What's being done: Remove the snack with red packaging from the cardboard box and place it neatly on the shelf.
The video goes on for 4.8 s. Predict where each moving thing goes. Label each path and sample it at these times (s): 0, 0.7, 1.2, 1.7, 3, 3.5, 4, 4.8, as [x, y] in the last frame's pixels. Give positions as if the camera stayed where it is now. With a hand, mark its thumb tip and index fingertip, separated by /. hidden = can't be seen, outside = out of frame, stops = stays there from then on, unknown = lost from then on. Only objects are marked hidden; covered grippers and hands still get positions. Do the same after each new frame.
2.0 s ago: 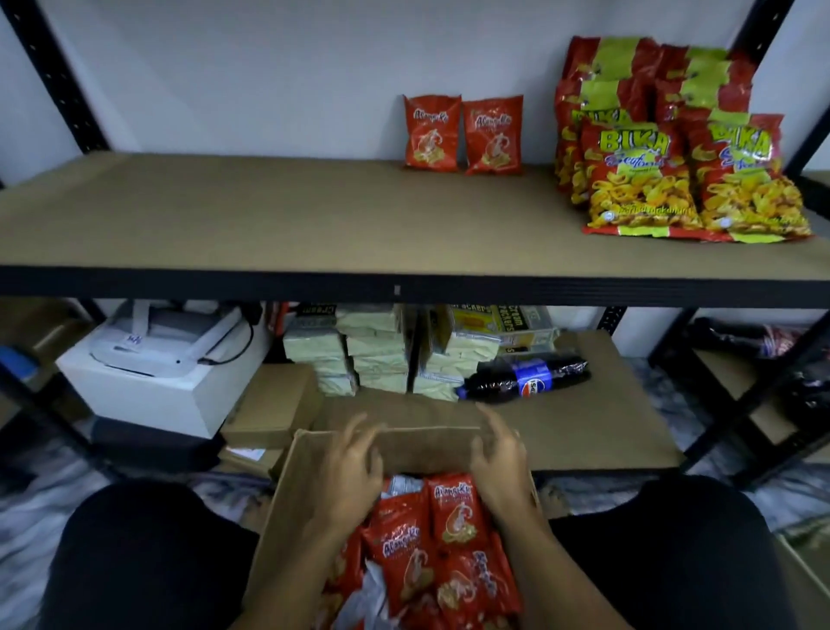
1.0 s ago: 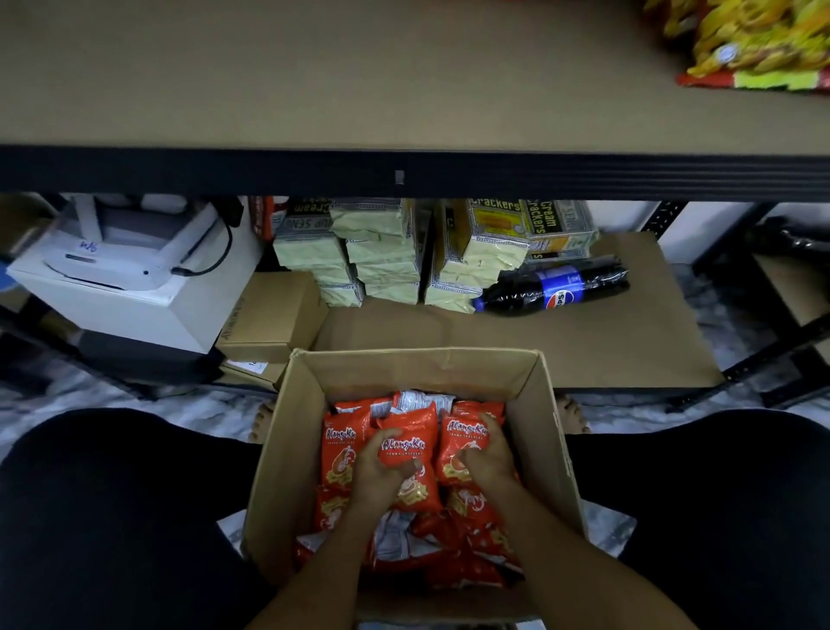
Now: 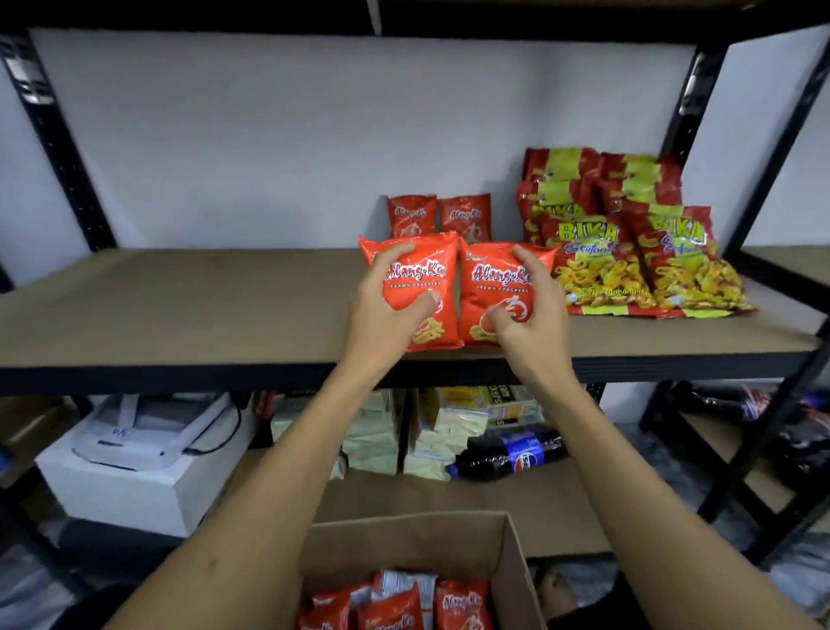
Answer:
red snack packet: [418, 292] [426, 214] [431, 200] [423, 206] stops
red snack packet: [499, 292] [481, 215] stops
red snack packet: [392, 613] hidden hidden hidden [407, 553] [391, 561] [385, 521] [413, 281]
red snack packet: hidden hidden hidden hidden hidden [429, 595] [456, 525] [482, 295]
left hand: [440, 300]/[418, 252] [440, 231]/[421, 179] [442, 212]/[421, 165] [427, 247]/[410, 206] [417, 589]/[405, 545] [395, 580]/[389, 538] [385, 526]/[387, 486] [444, 302]/[412, 238]
right hand: [491, 307]/[516, 251] [484, 223]/[483, 183] [479, 200]/[483, 179] [494, 231]/[497, 207] unknown

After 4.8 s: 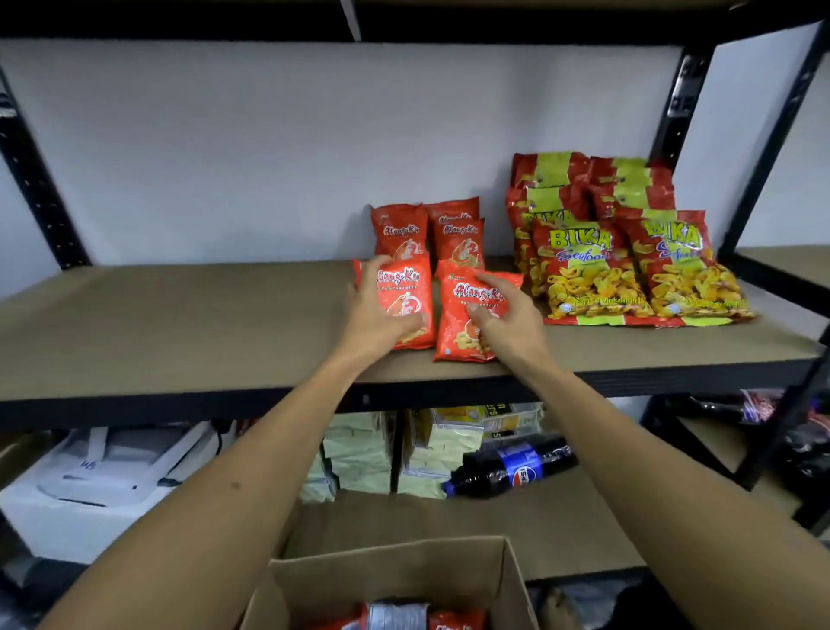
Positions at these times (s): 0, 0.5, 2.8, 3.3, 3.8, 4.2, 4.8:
red snack packet: [399, 301] [411, 250] hidden hidden [411, 248] stops
red snack packet: [471, 312] [469, 248] hidden hidden [467, 257] stops
red snack packet: hidden hidden hidden [407, 614] [392, 625] [390, 538] [401, 323]
red snack packet: hidden hidden hidden [465, 623] [448, 620] [452, 545] [496, 334]
left hand: [432, 321]/[398, 257] [431, 254]/[408, 206] unknown
right hand: [469, 300]/[476, 270] [469, 236]/[474, 213] unknown

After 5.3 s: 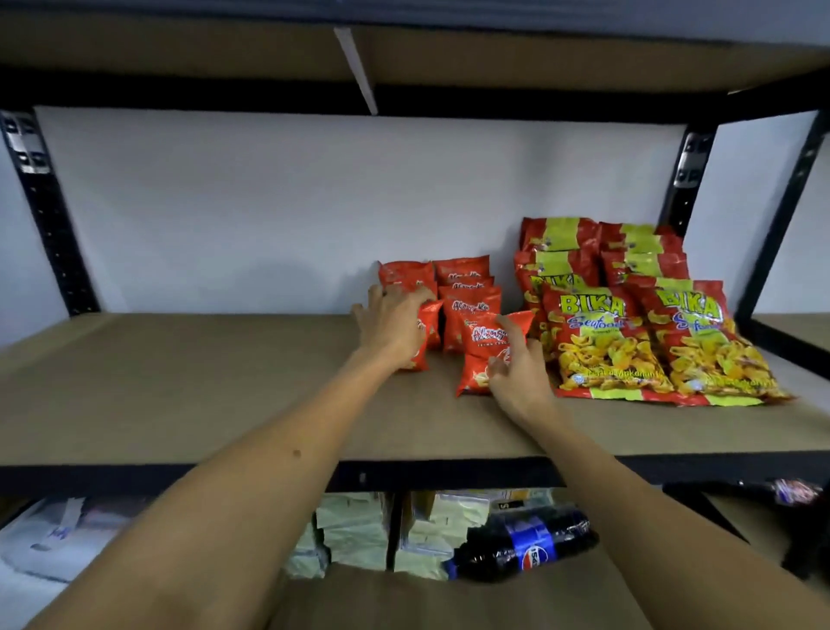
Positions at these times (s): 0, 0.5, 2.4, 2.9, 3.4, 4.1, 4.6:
red snack packet: [418, 333] [420, 287] hidden hidden [407, 319] stops
red snack packet: [490, 351] [473, 292] hidden hidden [462, 319] stops
red snack packet: hidden hidden outside outside outside [406, 381] [425, 313]
red snack packet: hidden hidden hidden outside outside [487, 405] [483, 318]
left hand: [407, 325]/[430, 292] [443, 280]/[433, 257] outside outside outside [423, 401]/[391, 335] [445, 322]/[411, 277]
right hand: [495, 356]/[500, 313] [467, 291]/[472, 269] unknown

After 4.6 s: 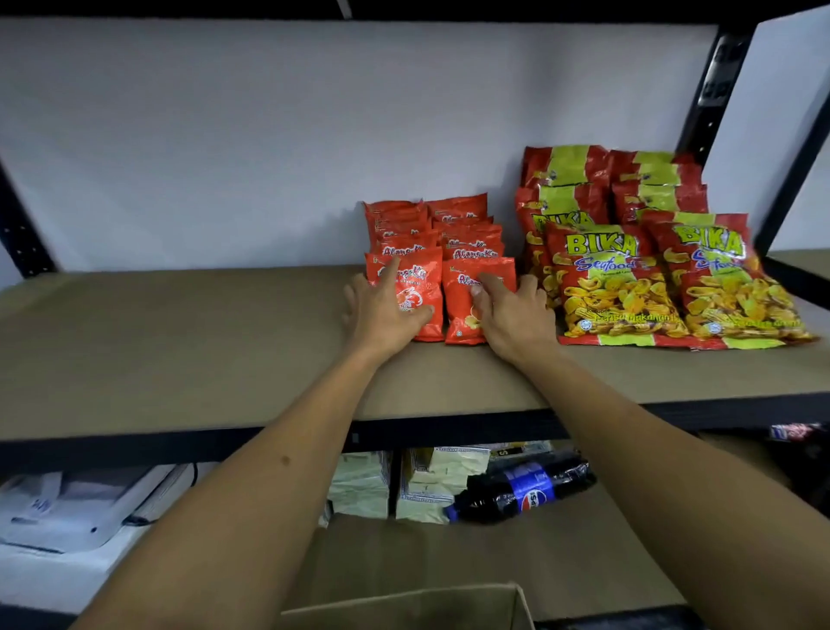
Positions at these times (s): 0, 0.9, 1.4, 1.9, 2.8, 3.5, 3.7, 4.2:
red snack packet: [409, 295] [403, 352] stops
red snack packet: [476, 300] [491, 335] stops
red snack packet: hidden hidden outside outside outside [231, 380] [225, 348] [261, 254]
red snack packet: outside outside outside outside outside [355, 384] [330, 350] [324, 247]
left hand: [432, 304]/[392, 253] [395, 513]/[394, 462] outside outside outside/[318, 594] [252, 440]/[222, 350] [233, 399]/[220, 329] [265, 290]/[253, 248]
right hand: [476, 287]/[485, 274] [466, 507]/[466, 472] outside outside outside/[417, 597] [352, 417]/[366, 339] [331, 372]/[343, 305] [314, 269]/[326, 216]

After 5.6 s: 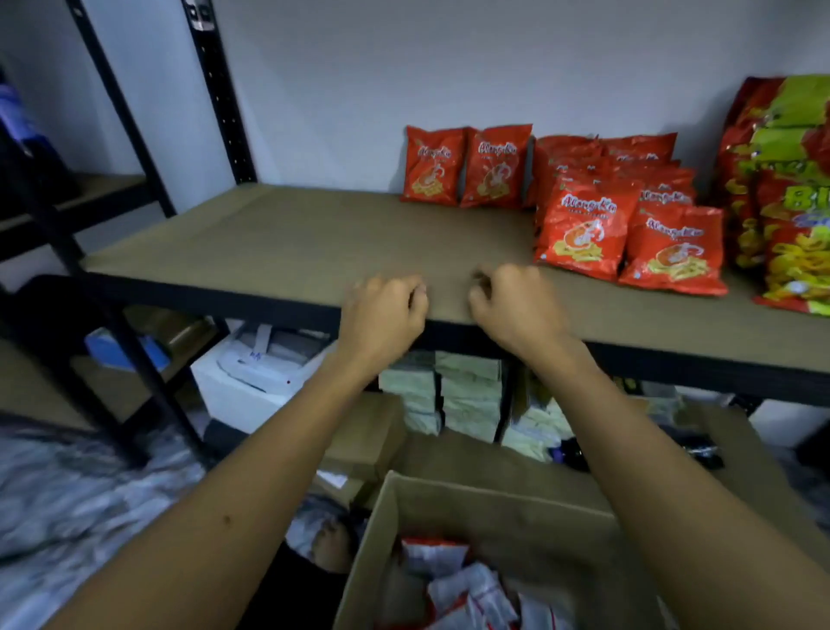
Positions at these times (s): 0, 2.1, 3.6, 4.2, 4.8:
red snack packet: hidden outside hidden [439, 230] [419, 247]
red snack packet: hidden outside [553, 385] [490, 268] [482, 263]
left hand: [417, 286]/[419, 296] outside [399, 292]/[427, 302] [443, 273]/[410, 251] [412, 303]/[406, 256]
right hand: [478, 286]/[479, 281] outside [527, 377]/[528, 302] [486, 295]/[499, 241] [482, 296]/[494, 239]

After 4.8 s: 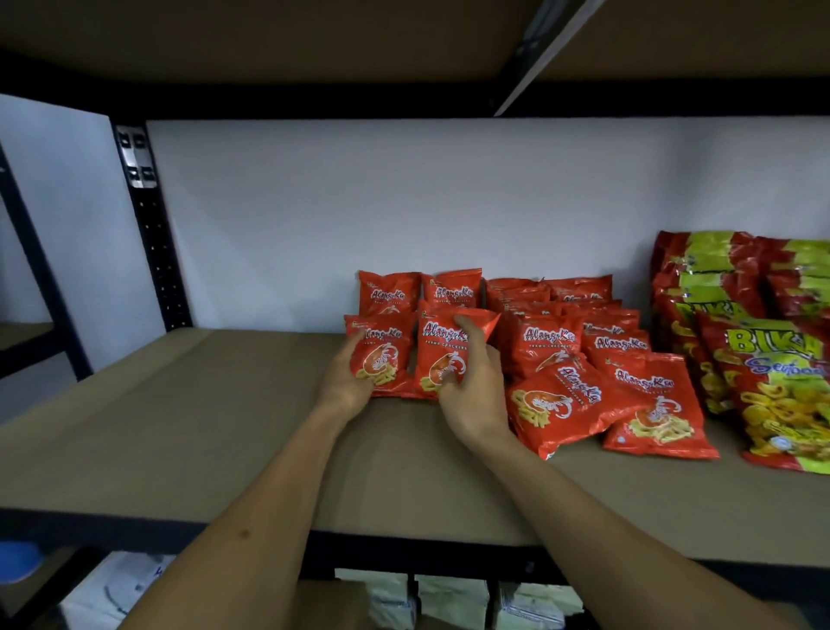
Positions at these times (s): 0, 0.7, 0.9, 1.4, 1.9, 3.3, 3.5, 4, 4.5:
red snack packet: [380, 353] [367, 301] [380, 303] [380, 303] [380, 303] hidden hidden hidden hidden
red snack packet: [449, 352] [427, 311] [430, 307] [430, 307] [430, 307] hidden hidden hidden hidden
left hand: [373, 379]/[363, 328] [366, 340]/[362, 292] [352, 341]/[341, 304] [377, 381]/[384, 380] outside/[439, 627] outside outside outside outside
right hand: [449, 373]/[456, 313] [447, 327]/[446, 285] [454, 340]/[460, 302] [525, 407]/[529, 403] outside outside outside outside outside

